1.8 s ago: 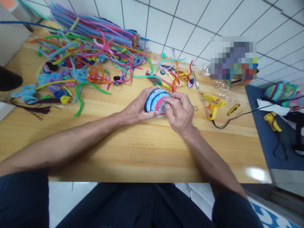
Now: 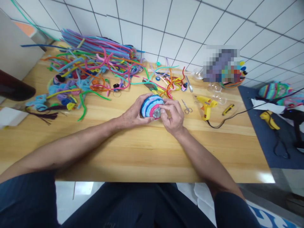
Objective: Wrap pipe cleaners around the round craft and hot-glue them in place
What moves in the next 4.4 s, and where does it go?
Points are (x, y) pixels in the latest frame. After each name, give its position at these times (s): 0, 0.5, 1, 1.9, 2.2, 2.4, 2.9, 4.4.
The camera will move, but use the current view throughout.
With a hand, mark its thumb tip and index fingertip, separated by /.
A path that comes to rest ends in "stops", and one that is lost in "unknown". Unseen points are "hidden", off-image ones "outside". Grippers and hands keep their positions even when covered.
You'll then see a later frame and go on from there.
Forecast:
left hand: (153, 122)/(152, 95) (153, 123)/(152, 96) (153, 124)/(152, 95) (155, 124)/(154, 95) (154, 124)/(154, 96) (154, 123)/(155, 96) (150, 111)/(152, 94) (152, 117)/(151, 94)
right hand: (161, 110)/(156, 107) (160, 106)/(161, 106) (160, 105)/(161, 105) (160, 105)/(162, 105) (160, 104)/(162, 105) (160, 104)/(162, 105) (153, 117)/(160, 99) (152, 116)/(158, 100)

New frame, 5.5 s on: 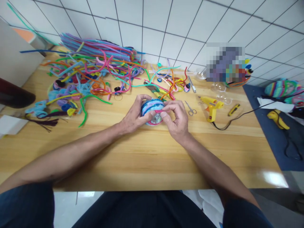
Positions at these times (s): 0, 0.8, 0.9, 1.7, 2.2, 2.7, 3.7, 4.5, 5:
left hand: (155, 115)/(150, 101) (157, 117)/(151, 102) (157, 117)/(150, 102) (155, 117)/(151, 98) (157, 121)/(155, 97) (157, 119)/(154, 99) (156, 121)/(153, 100) (157, 121)/(154, 99) (156, 118)/(152, 99)

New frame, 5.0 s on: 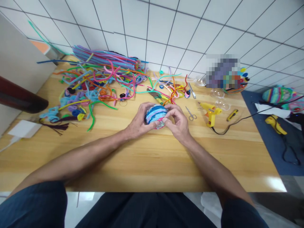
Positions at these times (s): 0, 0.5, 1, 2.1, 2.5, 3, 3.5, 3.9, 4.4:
yellow hot glue gun: (211, 111) (211, 111) hidden (177, 129) (178, 131) stops
left hand: (159, 124)/(155, 106) (159, 121)/(156, 105) (158, 119)/(154, 103) (156, 117)/(152, 102) stops
right hand: (162, 118)/(165, 119) (180, 118)/(182, 114) unknown

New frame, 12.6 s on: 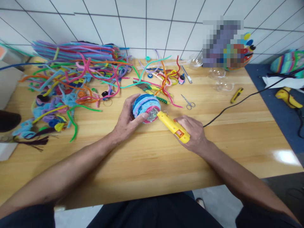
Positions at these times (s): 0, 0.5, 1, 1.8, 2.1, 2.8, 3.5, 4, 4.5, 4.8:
yellow hot glue gun: (174, 127) (173, 128) (170, 130) (172, 128) (174, 127) (173, 128) (174, 126) (168, 130) (173, 127) (168, 130)

